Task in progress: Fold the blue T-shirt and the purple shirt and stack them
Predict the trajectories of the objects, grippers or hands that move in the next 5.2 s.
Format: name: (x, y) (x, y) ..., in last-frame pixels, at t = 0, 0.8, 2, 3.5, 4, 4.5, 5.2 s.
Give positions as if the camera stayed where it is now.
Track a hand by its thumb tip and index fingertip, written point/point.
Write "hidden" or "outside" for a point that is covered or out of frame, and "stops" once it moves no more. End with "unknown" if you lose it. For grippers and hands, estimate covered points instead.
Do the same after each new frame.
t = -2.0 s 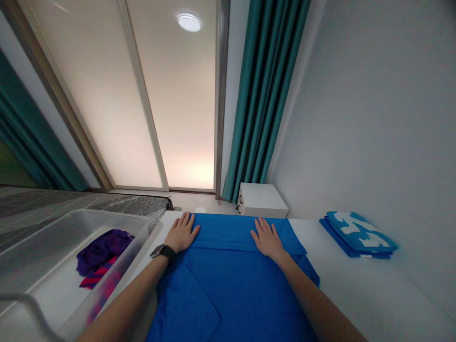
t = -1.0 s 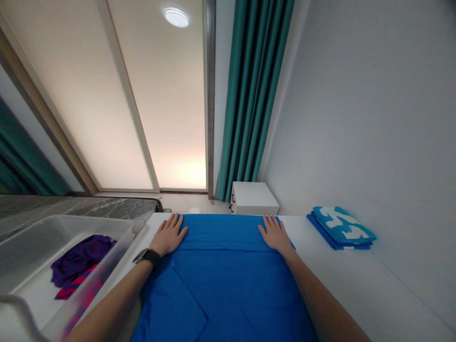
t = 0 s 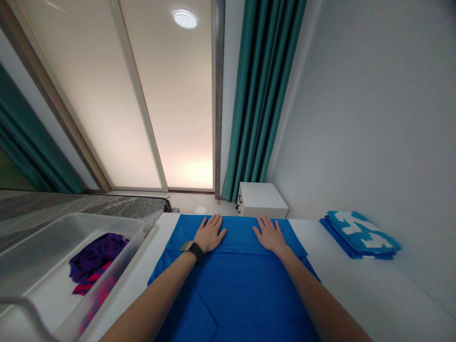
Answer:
left hand: (225, 229)/(223, 218) (202, 229)/(197, 217) (181, 213)/(183, 211) (186, 220)/(184, 218) (187, 220)/(185, 218) (183, 214)/(180, 218) (186, 216)/(182, 218)
right hand: (254, 226)/(258, 217) (214, 231)/(221, 218) (275, 230)/(278, 219) (289, 220)/(286, 216) (287, 221)/(285, 218) (286, 221)/(287, 225) (286, 218)/(286, 220)

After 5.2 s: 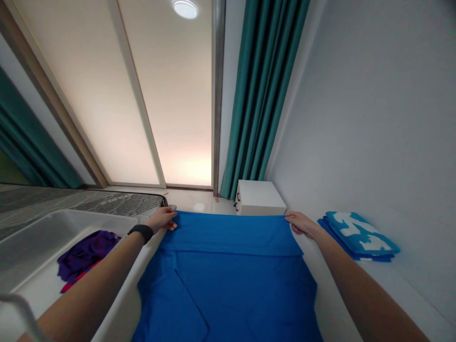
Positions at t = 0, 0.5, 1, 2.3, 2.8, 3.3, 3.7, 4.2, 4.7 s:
blue T-shirt: (230, 283) (229, 286) (227, 290) outside outside outside (228, 338) (229, 338) (230, 317)
left hand: (181, 214)/(177, 216) (179, 211)/(174, 212) (179, 208)/(173, 208) (140, 272)/(145, 273) (137, 286)/(139, 285) (142, 295)/(159, 284) (146, 289)/(162, 279) (179, 306)/(183, 273) (185, 286)/(186, 258)
right hand: (284, 219)/(283, 221) (286, 217)/(288, 216) (291, 217)/(292, 217) (326, 285)/(318, 289) (330, 301)/(317, 294) (323, 312)/(309, 303) (319, 299)/(305, 294) (272, 314)/(276, 280) (270, 294)/(274, 265)

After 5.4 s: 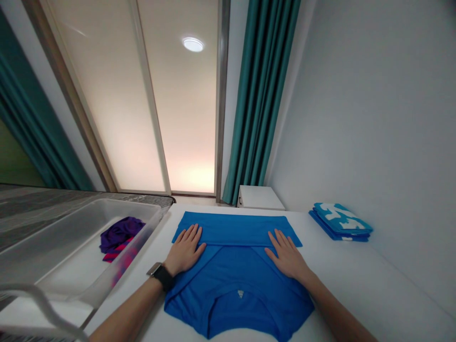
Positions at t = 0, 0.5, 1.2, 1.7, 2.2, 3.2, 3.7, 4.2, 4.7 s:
left hand: (204, 244)/(202, 229) (177, 224)/(181, 222) (165, 223)/(172, 223) (172, 224)/(176, 219) (186, 215)/(190, 212) stops

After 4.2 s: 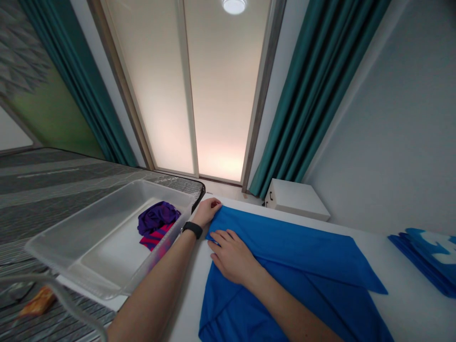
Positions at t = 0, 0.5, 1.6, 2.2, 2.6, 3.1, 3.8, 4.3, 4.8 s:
left hand: (221, 206)/(221, 206) (219, 205)/(220, 206) (233, 225)/(230, 211) (232, 223)/(230, 210) (266, 237)/(266, 221) (237, 226)/(232, 210) (238, 227)/(234, 211) (251, 230)/(246, 214) (293, 250)/(289, 231)
right hand: (211, 255)/(206, 244) (211, 257)/(203, 242) (237, 228)/(243, 214) (272, 235)/(278, 220) (272, 236)/(278, 220) unknown

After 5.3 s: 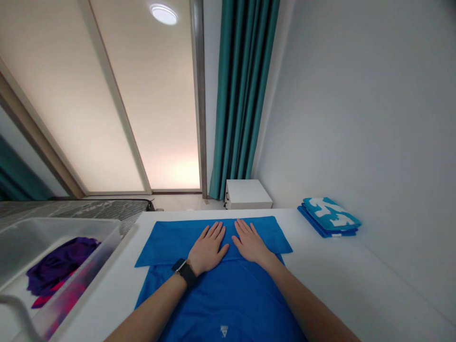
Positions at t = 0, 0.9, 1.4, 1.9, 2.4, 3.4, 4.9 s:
blue T-shirt: (219, 282) (219, 282) (219, 282) (219, 273) (220, 273) (218, 275) (220, 283)
left hand: (228, 245)/(226, 228) (229, 245)/(226, 228) (279, 247)/(278, 246) (296, 253)/(292, 252) (267, 227)/(269, 227) (280, 258)/(290, 251) (275, 251)/(272, 233)
right hand: (233, 236)/(235, 223) (277, 236)/(270, 226) (299, 222)/(284, 218) (302, 223)/(293, 219) (302, 224)/(295, 220) (274, 217)/(270, 213) (270, 231)/(265, 220)

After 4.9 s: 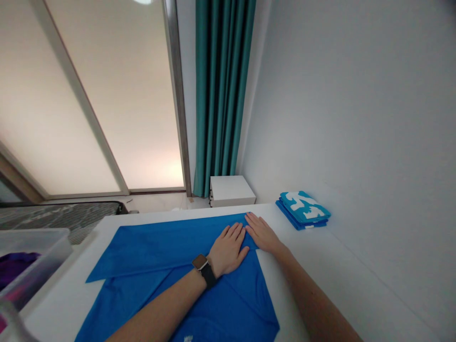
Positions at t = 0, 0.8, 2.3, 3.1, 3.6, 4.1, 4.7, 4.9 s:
blue T-shirt: (184, 286) (184, 286) (184, 286) (188, 294) (187, 292) (187, 292) (185, 290) (184, 277)
left hand: (249, 248)/(247, 231) (142, 247)/(145, 231) (120, 245)/(127, 233) (124, 228)/(128, 224) (124, 233)/(126, 233) (124, 235)/(123, 235) (129, 230)/(121, 230) (130, 220)/(121, 220)
right hand: (247, 228)/(243, 217) (243, 233)/(244, 218) (252, 225)/(249, 217) (252, 216)/(247, 211) (249, 215)/(247, 216) (248, 217)/(246, 217) (247, 214)/(246, 211) (248, 208)/(247, 206)

